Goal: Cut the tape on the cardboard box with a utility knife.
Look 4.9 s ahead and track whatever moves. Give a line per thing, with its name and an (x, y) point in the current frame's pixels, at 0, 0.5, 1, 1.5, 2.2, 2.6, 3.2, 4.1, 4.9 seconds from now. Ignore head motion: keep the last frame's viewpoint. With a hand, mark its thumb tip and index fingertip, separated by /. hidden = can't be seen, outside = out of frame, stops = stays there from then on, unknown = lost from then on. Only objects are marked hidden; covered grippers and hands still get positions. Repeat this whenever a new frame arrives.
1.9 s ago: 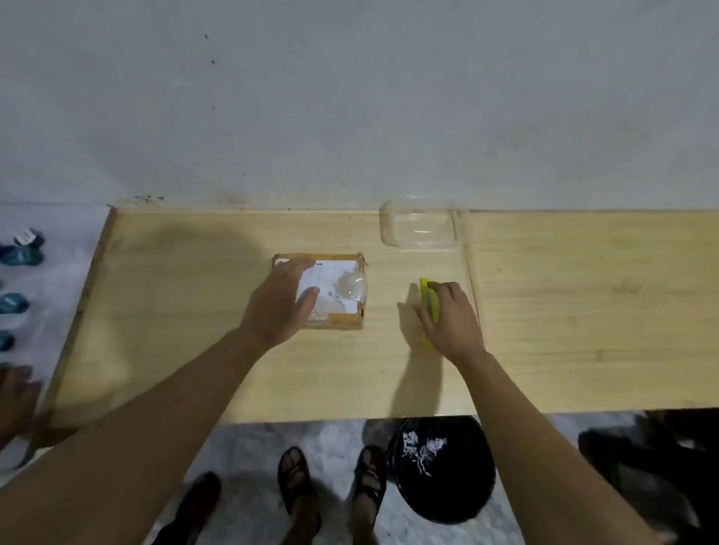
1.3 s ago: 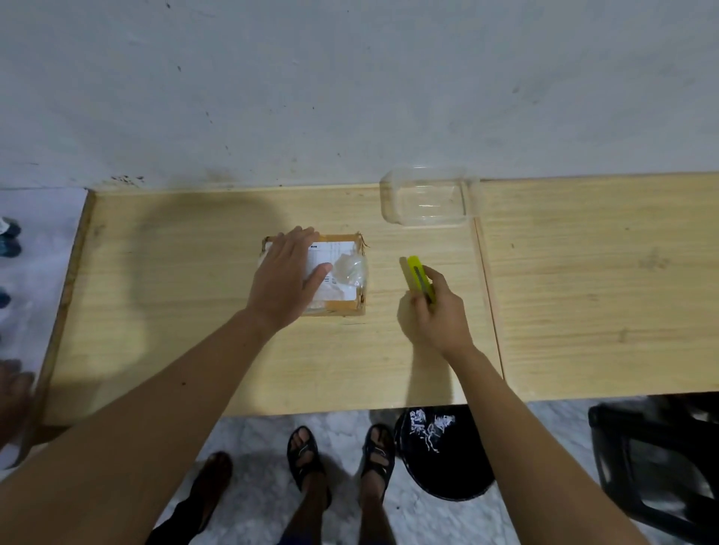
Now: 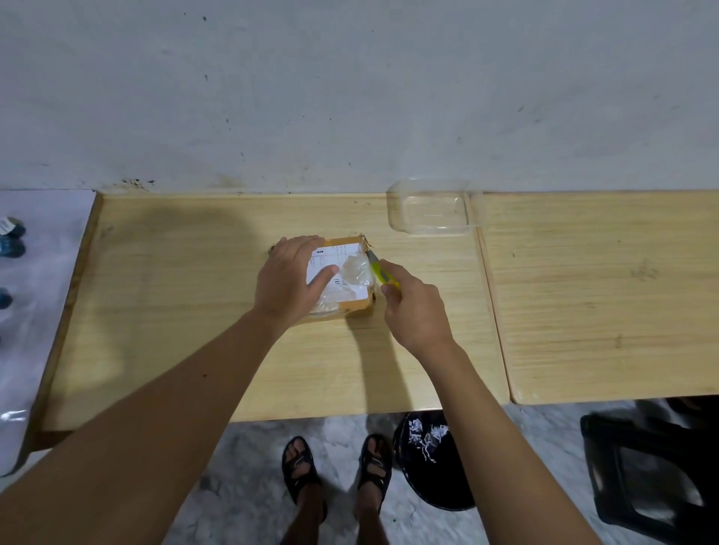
cardboard box with white label: (326, 278) (327, 281) (327, 280) (334, 283) (335, 314) (324, 306) (325, 302) (334, 306) (331, 297)
yellow-green utility knife: (384, 275) (389, 287) (391, 310) (412, 318) (419, 346) (390, 334) (379, 318) (417, 335) (400, 321)
left hand: (331, 266)/(318, 241) (334, 268)/(323, 244) (334, 266)/(321, 244) (339, 265)/(314, 253) (371, 284)/(372, 255) (342, 271)/(332, 254) (335, 261)/(323, 247) (358, 279)/(358, 247) (343, 263)/(321, 258)
right hand: (391, 283)/(380, 257) (395, 294)/(386, 268) (397, 319)/(386, 291) (414, 327)/(409, 299) (420, 356)/(419, 328) (393, 340)/(391, 314) (379, 328)/(374, 302) (420, 343)/(418, 316) (402, 327)/(402, 301)

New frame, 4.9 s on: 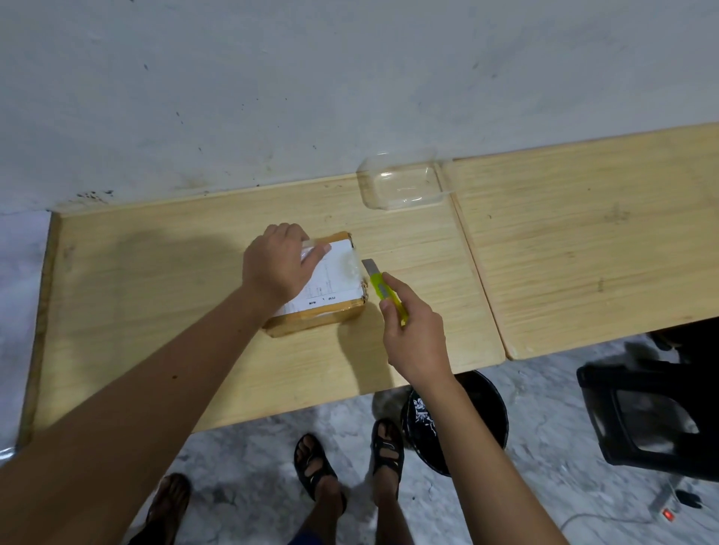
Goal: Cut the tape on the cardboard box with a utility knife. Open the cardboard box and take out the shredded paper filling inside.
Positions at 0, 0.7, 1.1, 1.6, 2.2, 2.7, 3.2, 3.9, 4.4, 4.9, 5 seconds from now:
cardboard box with white label: (315, 282) (313, 282) (312, 281) (312, 282) (310, 282) (312, 283) (330, 280) (331, 280) (335, 278) (326, 273) (326, 267)
yellow-green utility knife: (386, 293) (377, 271) (377, 274) (388, 289) (414, 278) (434, 268) (500, 241) (502, 245) (500, 251) stops
left hand: (322, 246)/(298, 245) (332, 252)/(316, 238) (332, 251)/(316, 238) (337, 251)/(318, 236) (335, 249)/(318, 234) (338, 250)/(319, 236) (358, 248)/(341, 232) (358, 249)/(344, 233) (346, 270)/(312, 231) (305, 277)/(284, 263) (298, 259)/(274, 244)
right hand: (389, 299)/(385, 273) (381, 278)/(375, 256) (381, 281)/(375, 256) (396, 297)/(382, 273) (421, 286)/(409, 282) (420, 280)/(414, 240) (486, 244)/(502, 229) (494, 251)/(507, 243) (411, 231)/(424, 212) (347, 254)/(350, 236) (355, 258)/(357, 242)

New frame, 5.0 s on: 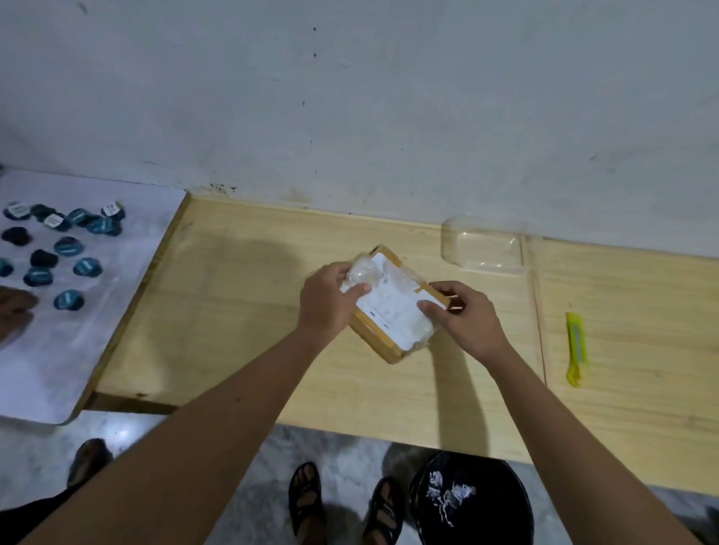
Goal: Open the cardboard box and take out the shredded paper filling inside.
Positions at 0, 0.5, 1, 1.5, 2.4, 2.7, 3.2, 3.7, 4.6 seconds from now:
cardboard box with white label: (393, 303) (357, 303) (347, 299) (341, 293) (347, 290) (346, 289) (348, 280) stops
left hand: (370, 288)/(352, 269) (349, 291)/(335, 269) (331, 302)/(314, 277) (319, 323)/(296, 295) (326, 333)/(300, 274) stops
right hand: (423, 304)/(429, 290) (359, 344)/(386, 320) (363, 312)/(397, 286) (364, 290)/(375, 250) (372, 327)/(384, 278) (374, 317)/(383, 281) (384, 232)/(395, 225) (380, 225)/(390, 212) (344, 312)/(338, 264)

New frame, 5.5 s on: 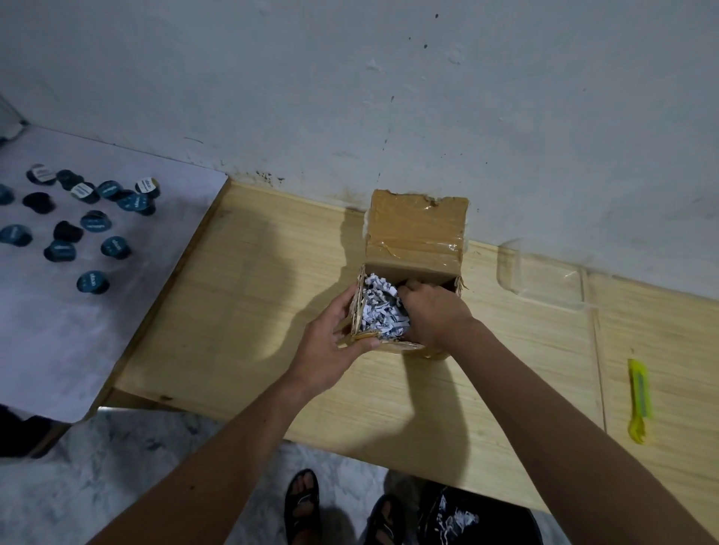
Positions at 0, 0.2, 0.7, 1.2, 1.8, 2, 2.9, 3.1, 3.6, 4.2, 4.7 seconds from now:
white shredded paper: (385, 309) (385, 309) (385, 307) (393, 294) (501, 328) (493, 344) (501, 369) (501, 365) (510, 355) stops
right hand: (399, 328)/(401, 295) (400, 326)/(402, 295) (402, 322)/(401, 292) (406, 326)/(411, 273) (514, 366)/(530, 326) (506, 384)/(513, 346) (523, 343)/(513, 331) (520, 341)/(506, 325) (420, 347)/(410, 323) (387, 296)/(385, 291) (366, 323)/(365, 306)

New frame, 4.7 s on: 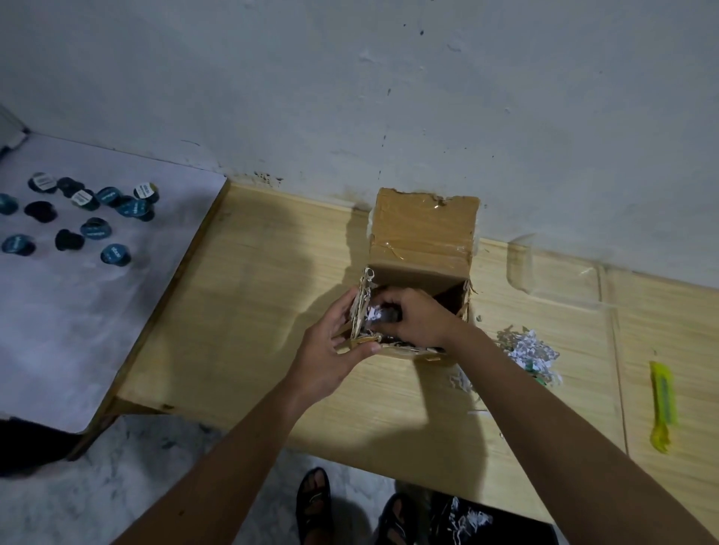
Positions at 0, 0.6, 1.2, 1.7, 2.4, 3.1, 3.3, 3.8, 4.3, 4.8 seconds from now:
cardboard box with white label: (415, 292) (416, 294) (416, 297) (417, 296) (416, 296) (414, 297) (410, 298) (402, 287) stops
white shredded paper: (519, 357) (519, 357) (519, 357) (519, 357) (519, 357) (421, 326) (467, 329) (520, 370) (515, 374) (512, 372)
right hand: (368, 329)/(368, 310) (372, 283)/(371, 282) (380, 328)/(380, 310) (380, 331)/(376, 302) (376, 341)/(366, 327) (404, 328)/(403, 318) (451, 328)/(449, 318) (533, 360)/(533, 342) (516, 363)/(522, 333) (452, 355)/(458, 342)

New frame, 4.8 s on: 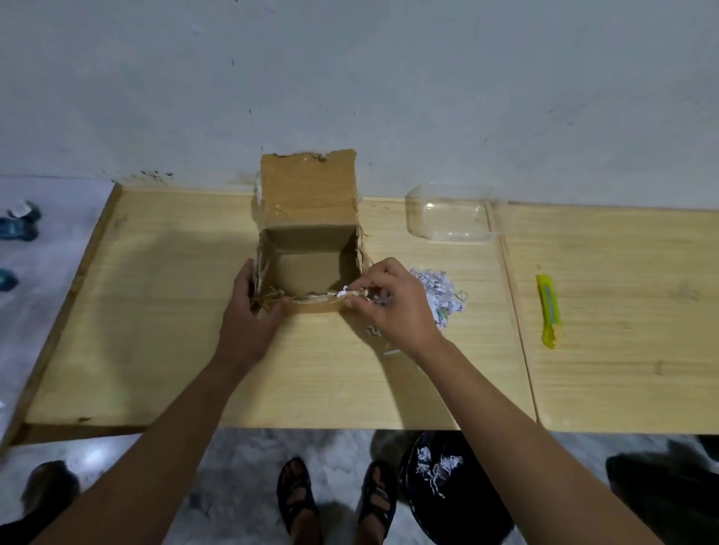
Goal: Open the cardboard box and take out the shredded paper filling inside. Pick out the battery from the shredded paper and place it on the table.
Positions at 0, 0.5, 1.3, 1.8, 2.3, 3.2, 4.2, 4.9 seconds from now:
white shredded paper: (433, 299) (433, 299) (433, 299) (417, 304) (424, 304) (428, 280) (430, 285) (431, 288)
green battery pack: hidden hidden hidden hidden hidden (419, 321) (437, 322) (489, 257)
left hand: (287, 300)/(254, 262) (283, 302)/(246, 260) (283, 301)/(251, 256) (404, 334)/(399, 265) (417, 328)/(422, 273) (421, 282)/(413, 263) (406, 291)/(408, 269) (410, 289)/(411, 265)
right hand: (348, 301)/(352, 288) (409, 285)/(407, 279) (427, 290)/(418, 284) (416, 340)/(427, 278) (426, 324)/(431, 284) (452, 284)/(453, 252) (454, 339)/(449, 313) (500, 272)/(498, 252)

